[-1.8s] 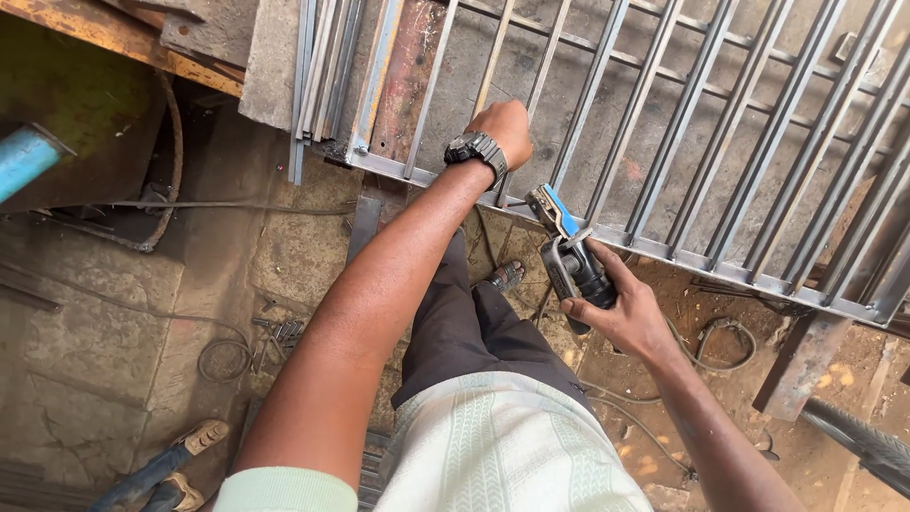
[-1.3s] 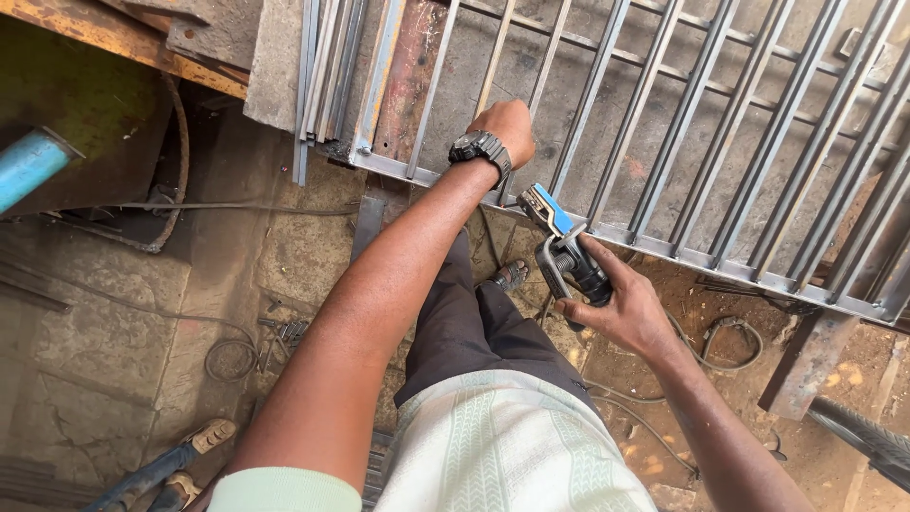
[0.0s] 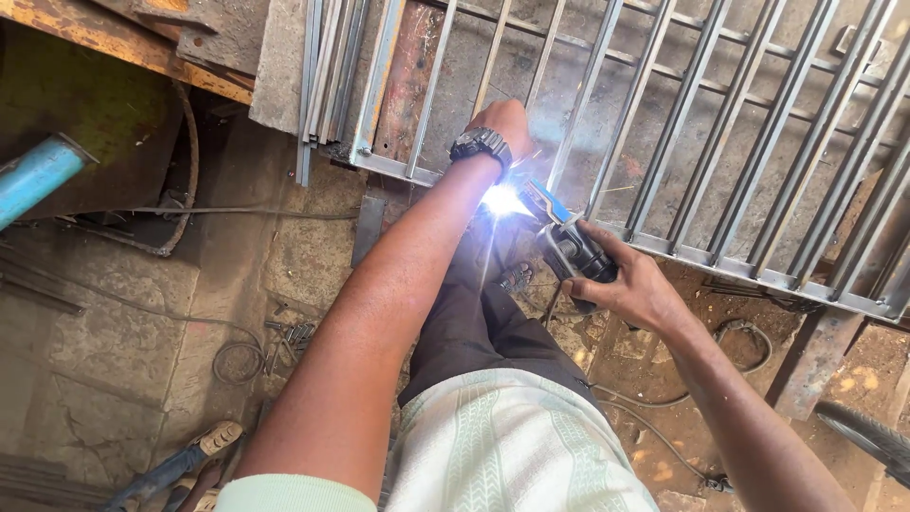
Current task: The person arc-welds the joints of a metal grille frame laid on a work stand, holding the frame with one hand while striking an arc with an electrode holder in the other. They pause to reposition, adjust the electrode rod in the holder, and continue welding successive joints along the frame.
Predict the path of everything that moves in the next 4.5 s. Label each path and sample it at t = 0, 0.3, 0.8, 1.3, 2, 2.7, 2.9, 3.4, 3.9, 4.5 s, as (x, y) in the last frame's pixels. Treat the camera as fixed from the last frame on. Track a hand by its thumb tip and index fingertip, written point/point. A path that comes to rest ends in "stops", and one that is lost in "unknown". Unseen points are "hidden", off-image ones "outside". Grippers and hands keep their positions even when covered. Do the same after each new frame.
blue and black electrode holder: (567, 243) (567, 241) (566, 242) (583, 238) (548, 248) (543, 256) (539, 258) (560, 255) (530, 249) (520, 245)
short welding electrode stub: hidden hidden hidden (536, 173) (500, 202) (513, 194) (517, 192) (527, 186) (492, 188) (482, 184)
left hand: (519, 143)/(517, 131) (516, 140)/(516, 132) (516, 139)/(514, 130) (511, 140)/(500, 128) (508, 146)/(503, 139) (509, 148)/(506, 146) (512, 149)/(508, 147) (504, 148)/(498, 146) (492, 117)/(473, 110) (475, 129)/(475, 124)
right hand: (571, 288)/(589, 226) (573, 286)/(587, 226) (574, 287)/(584, 227) (572, 288)/(599, 224) (535, 304)/(568, 238) (530, 308)/(566, 250) (527, 306)/(561, 247) (524, 302)/(581, 250) (501, 306)/(556, 247) (493, 299)/(544, 240)

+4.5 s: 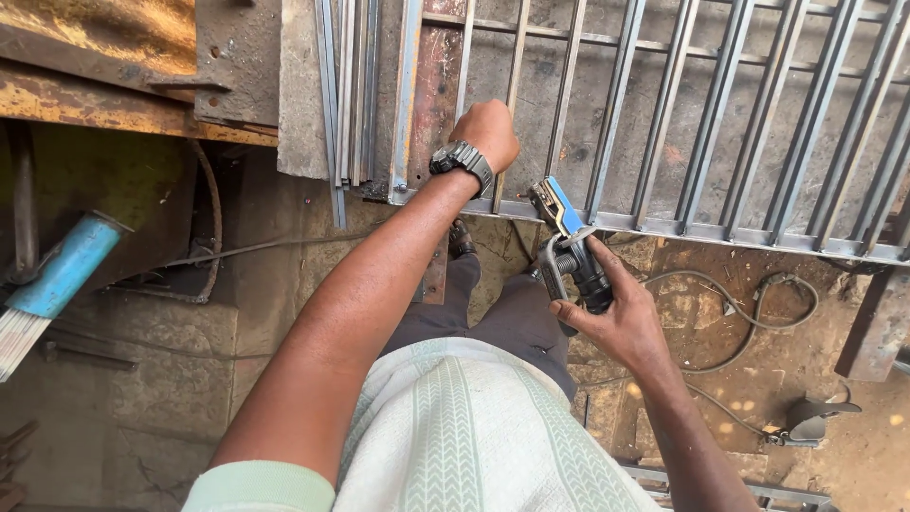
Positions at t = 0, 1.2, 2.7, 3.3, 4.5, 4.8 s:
blue and black electrode holder: (572, 250) (560, 250) (566, 247) (573, 247) (518, 247) (515, 249)
short welding electrode stub: (523, 195) hidden hidden hidden (461, 204) (460, 208)
left hand: (503, 138)/(502, 133) (508, 138)/(506, 132) (512, 139)/(508, 130) (511, 140)/(500, 133) (459, 144)/(459, 137) (459, 144)/(460, 138)
right hand: (554, 310)/(594, 241) (549, 310)/(578, 239) (563, 298)/(582, 231) (558, 300)/(596, 235) (509, 307)/(541, 235) (509, 307)/(537, 236)

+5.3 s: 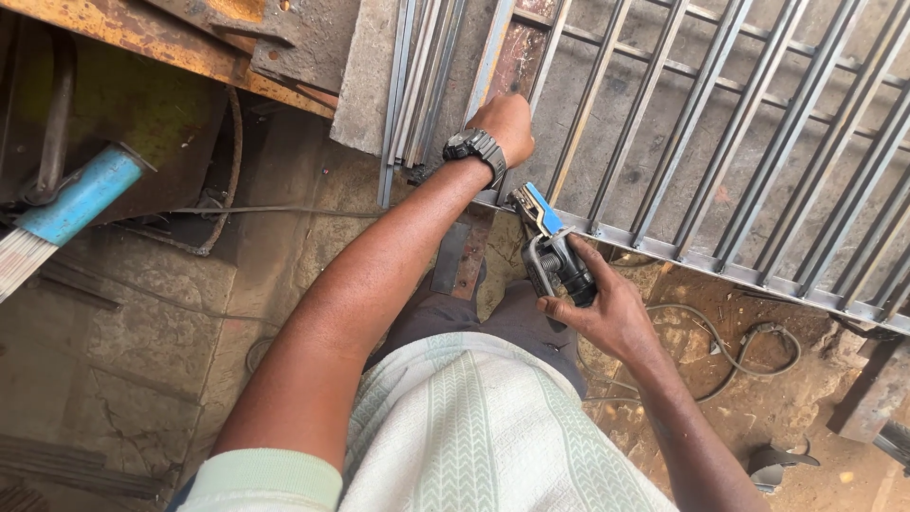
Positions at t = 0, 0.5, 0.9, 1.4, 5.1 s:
left hand: (521, 139)/(518, 133) (518, 141)/(517, 132) (519, 143)/(517, 136) (519, 140)/(519, 133) (337, 328)/(312, 324)

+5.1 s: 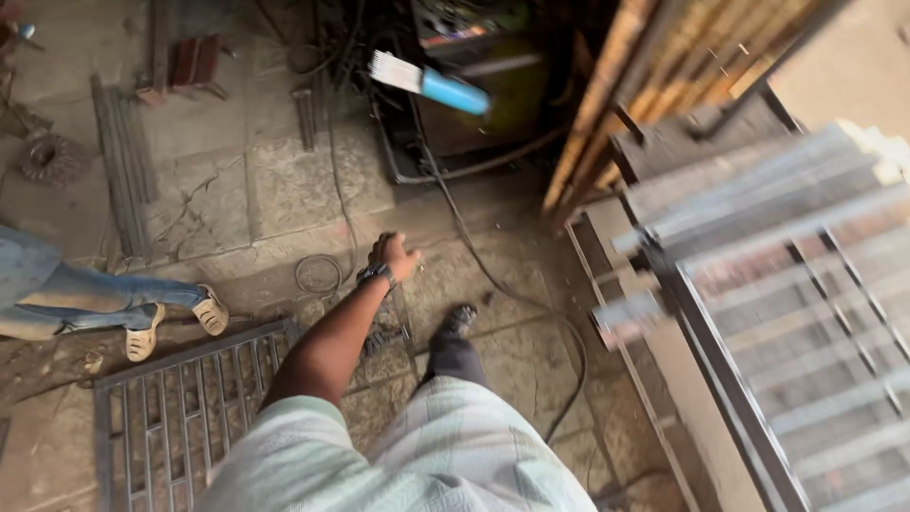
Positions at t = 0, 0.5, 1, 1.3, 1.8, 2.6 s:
blue and black electrode holder: hidden hidden (498, 464) (486, 462) (507, 469) outside
long welding electrode rod: hidden hidden hidden (392, 3) (450, 107) (637, 438)
left hand: (418, 253)/(403, 236) (378, 134)/(365, 110) (438, 156)/(446, 140) (412, 156)/(425, 147) (439, 203)/(451, 202) (646, 470)/(642, 455)

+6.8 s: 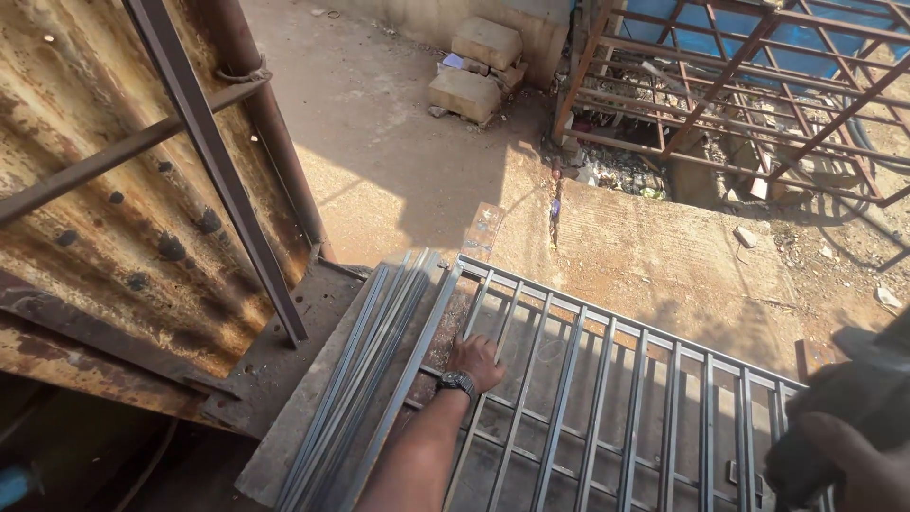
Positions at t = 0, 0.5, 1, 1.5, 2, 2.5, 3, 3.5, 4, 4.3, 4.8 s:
blue and black electrode holder: hidden (634, 371) (633, 400) (631, 401) (642, 410) (602, 416) (600, 421) (602, 420) (599, 421) (598, 420) (569, 440)
long welding electrode rod: hidden (556, 279) (556, 311) (562, 311) (568, 318) (536, 316) (535, 317) (537, 318) (534, 316) (533, 316) (512, 336)

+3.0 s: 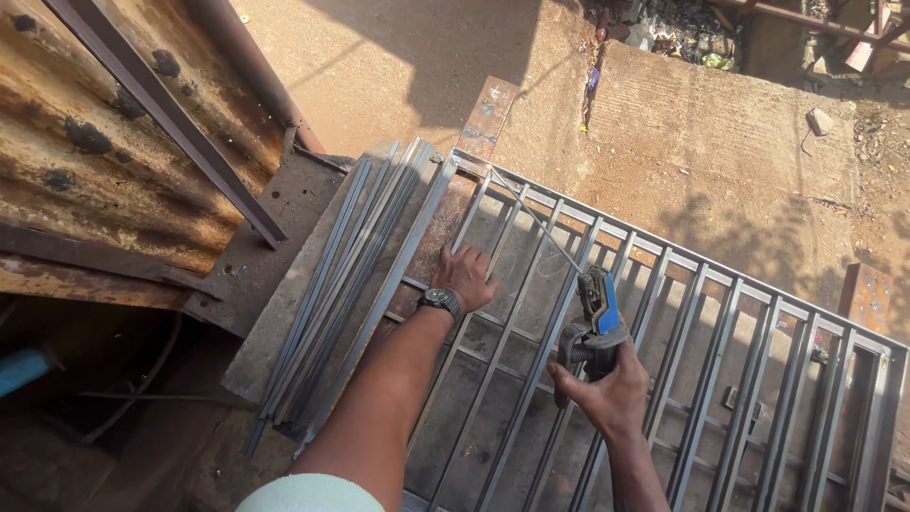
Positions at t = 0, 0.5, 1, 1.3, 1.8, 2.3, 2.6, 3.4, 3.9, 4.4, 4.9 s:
blue and black electrode holder: (596, 336) (597, 336) (595, 336) (593, 335) (559, 353) (568, 345) (570, 349) (561, 351) (557, 350) (538, 353) (594, 380)
long welding electrode rod: (537, 223) (539, 224) (537, 222) (536, 222) (509, 243) (522, 236) (526, 238) (518, 240) (516, 240) (505, 244) (547, 252)
right hand: (554, 367)/(601, 320) (553, 368)/(600, 318) (551, 367)/(605, 319) (550, 366)/(606, 316) (520, 389)/(589, 324) (529, 379)/(598, 322) (532, 380)/(602, 322) (525, 384)/(595, 325) (522, 386)/(591, 326) (514, 389)/(569, 326) (553, 408)/(615, 349)

